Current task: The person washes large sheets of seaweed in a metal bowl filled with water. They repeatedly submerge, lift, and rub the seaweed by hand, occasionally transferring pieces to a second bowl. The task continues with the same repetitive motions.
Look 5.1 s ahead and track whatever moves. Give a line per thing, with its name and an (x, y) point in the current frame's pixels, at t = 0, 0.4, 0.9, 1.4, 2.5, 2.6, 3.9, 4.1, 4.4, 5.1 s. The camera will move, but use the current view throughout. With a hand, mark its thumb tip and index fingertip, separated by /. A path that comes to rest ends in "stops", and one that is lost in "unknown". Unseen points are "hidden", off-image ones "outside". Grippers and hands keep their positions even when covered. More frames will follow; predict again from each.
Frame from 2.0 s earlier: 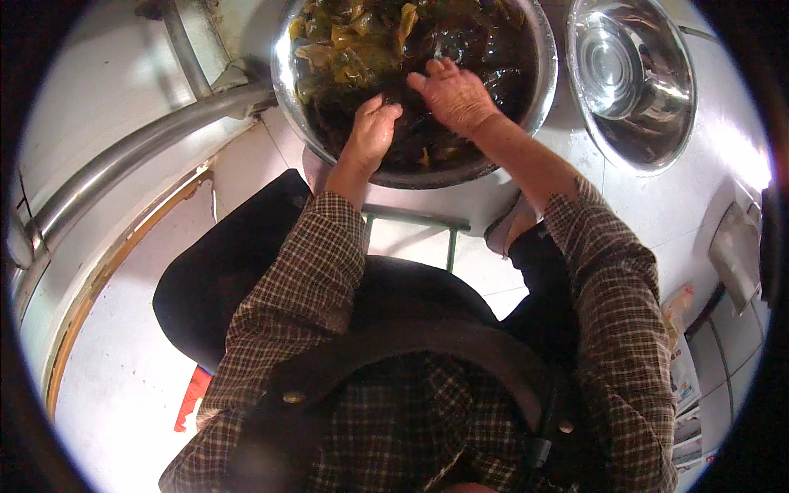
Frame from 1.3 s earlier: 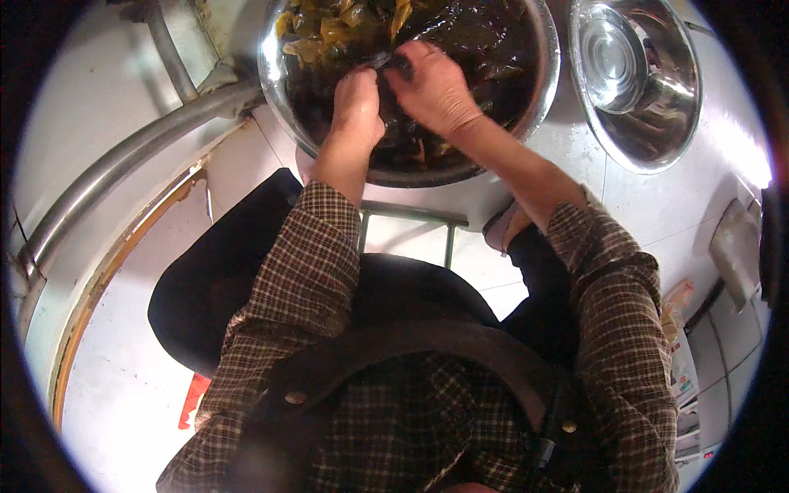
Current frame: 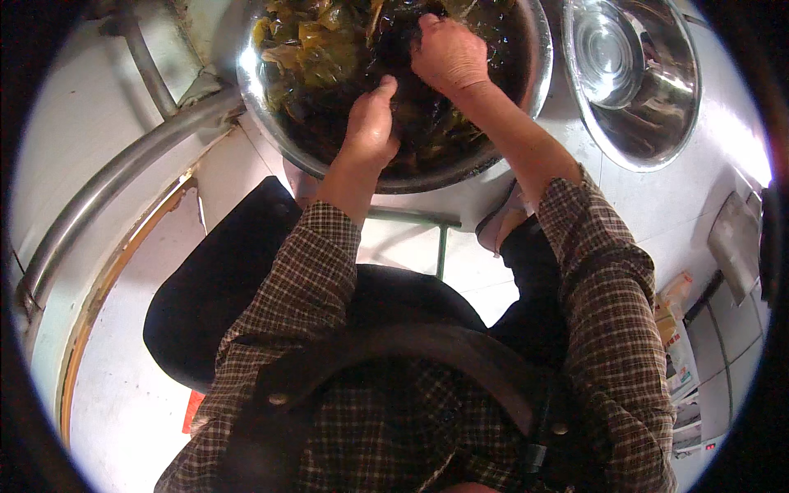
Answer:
steel wool scrubber: (415, 39) (396, 46) (396, 35) (395, 34) (432, 33) (437, 27) (383, 41) (423, 5) (391, 50) (478, 66)
large brown seaweed sheet: (409, 86) (381, 60) (399, 84) (398, 85) (418, 85) (417, 82) (411, 103) (421, 76) (408, 99) (396, 75)
left hand: (388, 74)/(400, 78) (371, 63)/(372, 43) (379, 59)/(395, 66) (372, 59)/(386, 64) (391, 91)/(402, 75) (390, 87)/(400, 73) (379, 63)/(389, 69) (406, 72)/(407, 76) (392, 82)/(394, 77) (407, 86)/(389, 83)
right hand: (419, 44)/(429, 32) (383, 52)/(397, 37) (393, 33)/(408, 23) (402, 28)/(416, 22) (422, 32)/(436, 26) (431, 25)/(446, 21) (385, 45)/(393, 38) (423, 6)/(435, 12) (392, 45)/(406, 44) (469, 48)/(472, 42)

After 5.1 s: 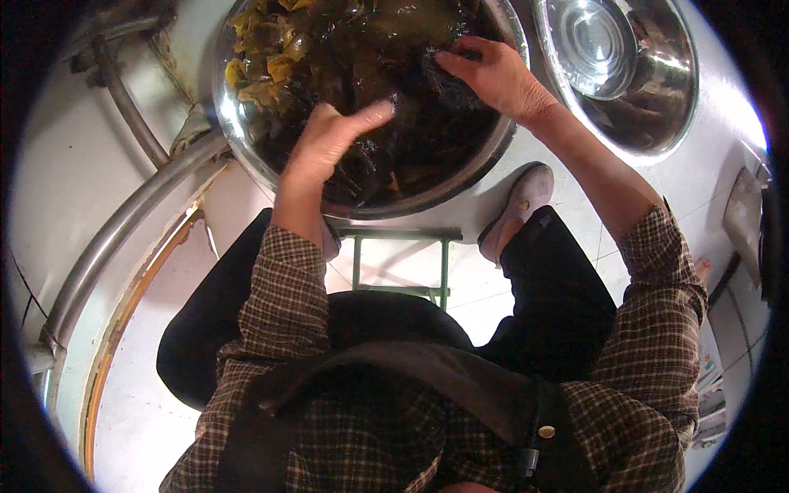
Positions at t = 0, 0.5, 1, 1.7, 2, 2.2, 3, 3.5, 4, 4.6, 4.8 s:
steel wool scrubber: (451, 76) (453, 64) (394, 75) (443, 133) (440, 110) (461, 115) (383, 89) (377, 90) (382, 77) (388, 62) (401, 42)
large brown seaweed sheet: (370, 99) (359, 92) (365, 95) (349, 87) (323, 81) (341, 71) (351, 105) (347, 98) (347, 105) (360, 94) (366, 108)
left hand: (379, 110)/(367, 107) (322, 91)/(328, 80) (342, 87)/(360, 88) (330, 85)/(345, 71) (286, 78)/(300, 58) (297, 82)/(306, 66) (340, 112)/(347, 107) (340, 109)/(353, 106) (357, 131)/(363, 121) (368, 120)/(374, 103) (336, 94)/(353, 84)
right hand: (438, 59)/(444, 52) (439, 43)/(452, 39) (393, 73)/(406, 62) (407, 108)/(373, 96) (399, 74)/(375, 69) (436, 97)/(416, 89) (387, 104)/(377, 94) (375, 106)/(369, 95) (371, 86)/(365, 76) (382, 68)/(383, 54) (393, 46)/(404, 29)

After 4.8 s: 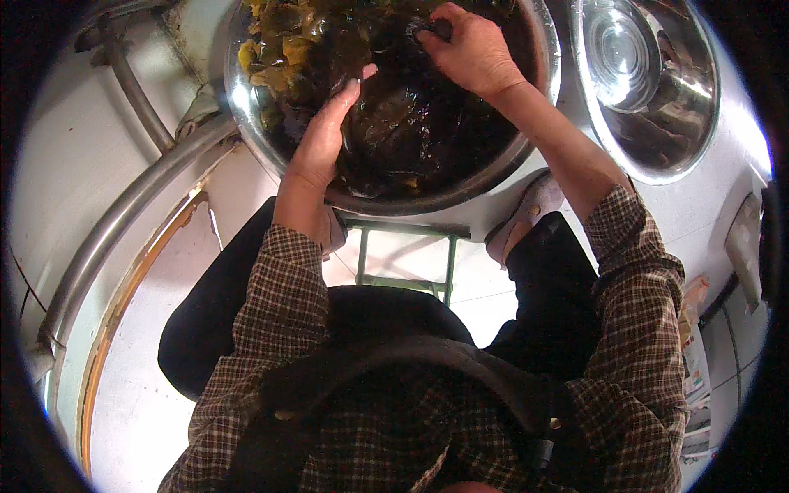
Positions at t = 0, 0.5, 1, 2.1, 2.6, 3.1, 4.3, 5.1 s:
steel wool scrubber: (430, 33) (435, 49) (381, 78) (386, 66) (395, 103) (366, 89) hidden (467, 102)
large brown seaweed sheet: (388, 99) (395, 99) (396, 130) (400, 122) (379, 90) (370, 118) (328, 96) (324, 86)
left hand: (359, 82)/(375, 72) (384, 82)/(371, 64) (354, 66)/(376, 69) (389, 109)/(385, 97) (373, 91)/(376, 87) (344, 70)/(363, 73) (236, 60)/(278, 48) (234, 48)/(274, 37)
right hand: (421, 36)/(435, 20) (427, 51)/(440, 35) (376, 83)/(385, 63) (383, 66)/(392, 51) (400, 107)/(400, 93) (374, 92)/(379, 71) (430, 100)/(429, 75) (460, 105)/(466, 87)

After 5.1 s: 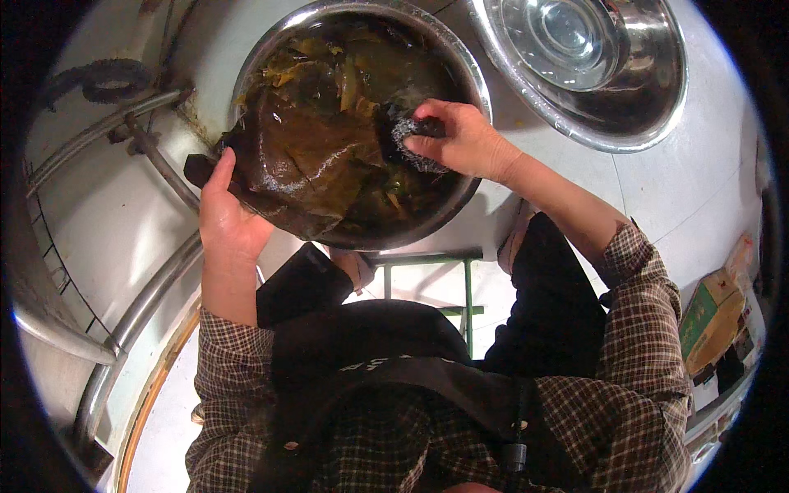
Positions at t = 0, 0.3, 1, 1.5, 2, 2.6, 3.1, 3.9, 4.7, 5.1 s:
steel wool scrubber: (417, 141) (430, 106) (502, 62) (539, 43) stops
large brown seaweed sheet: (302, 160) (310, 151) (296, 154) (288, 131) (326, 125) (313, 146) (295, 142) (334, 142) (355, 141) (327, 143)
left hand: (232, 149)/(258, 133) (241, 144)/(268, 130) (229, 143)/(261, 121) (196, 143)/(219, 120) (295, 159)/(313, 164) (274, 153)/(281, 132) (209, 156)/(211, 129) (297, 180)/(308, 168) (337, 143)/(316, 133) (340, 179)/(332, 185)
right hand: (410, 145)/(416, 127) (426, 102)/(432, 83) (425, 71)/(422, 41) (381, 115)/(372, 105) (344, 167)/(329, 158) (391, 174)/(386, 163) (415, 193)/(407, 177) (423, 120)/(412, 100) (416, 170)/(407, 146) (380, 146)/(385, 144)

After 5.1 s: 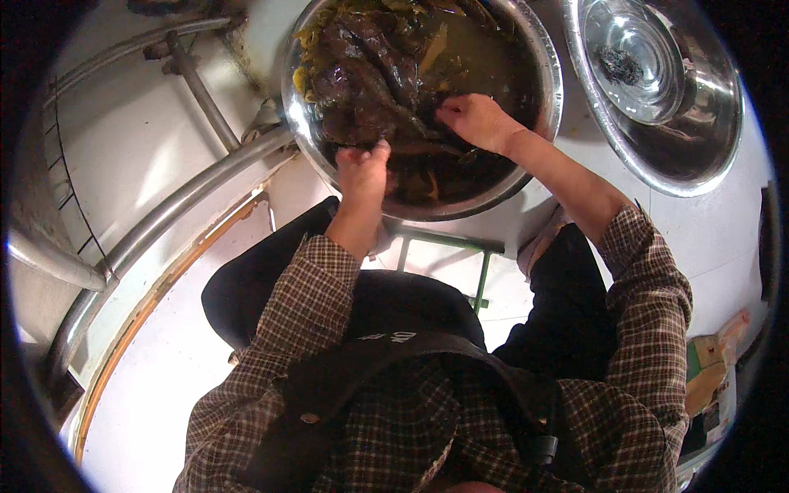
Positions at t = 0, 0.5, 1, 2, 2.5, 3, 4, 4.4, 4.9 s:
steel wool scrubber: (619, 65) (619, 65) (619, 65) (619, 65) (619, 65) (619, 65) (409, 97) (467, 68) (446, 63)
large brown seaweed sheet: (382, 99) (378, 105) (394, 117) (423, 126) (388, 118) (422, 97) (401, 127) (440, 105) (425, 104)
left hand: (387, 138)/(375, 143) (382, 142)/(387, 138) (363, 140)/(358, 121) (385, 106)/(393, 97) (335, 78)/(347, 67) (333, 99)/(355, 94) (383, 120)/(397, 110) (409, 111)/(401, 105) (391, 103)/(394, 98)
right hand: (437, 115)/(441, 115) (409, 100)/(410, 100) (472, 87)/(495, 97) (462, 117)/(465, 102) (447, 139)/(442, 112) (492, 38)/(479, 12) (439, 101)/(427, 64) (458, 84)/(471, 62) (446, 75)/(451, 58)

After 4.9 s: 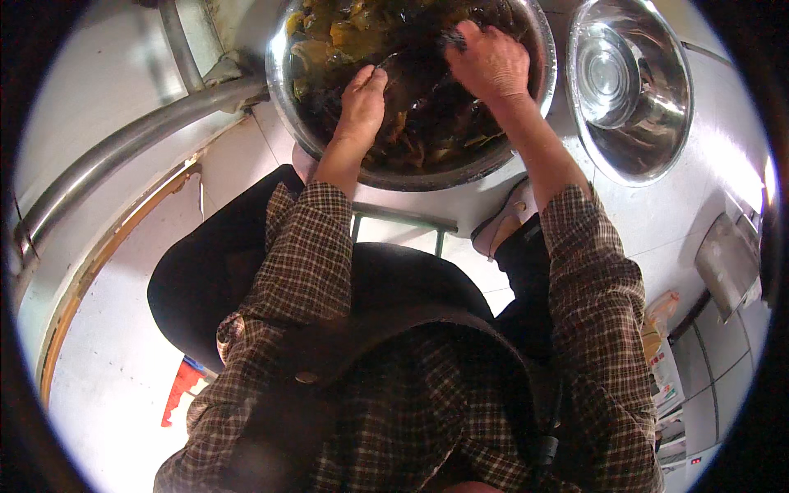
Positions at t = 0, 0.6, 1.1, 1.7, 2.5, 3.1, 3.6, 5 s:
steel wool scrubber: (454, 42) (378, 71) (386, 76) (390, 86) (463, 54) (456, 24) (427, 45) (443, 39)
large brown seaweed sheet: (417, 76) (434, 63) (442, 64) (441, 66) (407, 89) (413, 74) (410, 88) (416, 92)
left hand: (384, 67)/(381, 65) (363, 63)/(378, 66) (365, 58)/(384, 66) (359, 59)/(375, 61) (351, 60)/(373, 62) (376, 68)/(378, 55) (370, 56)/(373, 63) (379, 59)/(383, 59)
right hand: (446, 53)/(454, 40) (391, 74)/(399, 58) (384, 88)/(395, 76) (395, 91)/(400, 78) (461, 54)/(468, 50) (448, 31)/(464, 25) (433, 47)/(432, 40) (443, 43)/(452, 37)

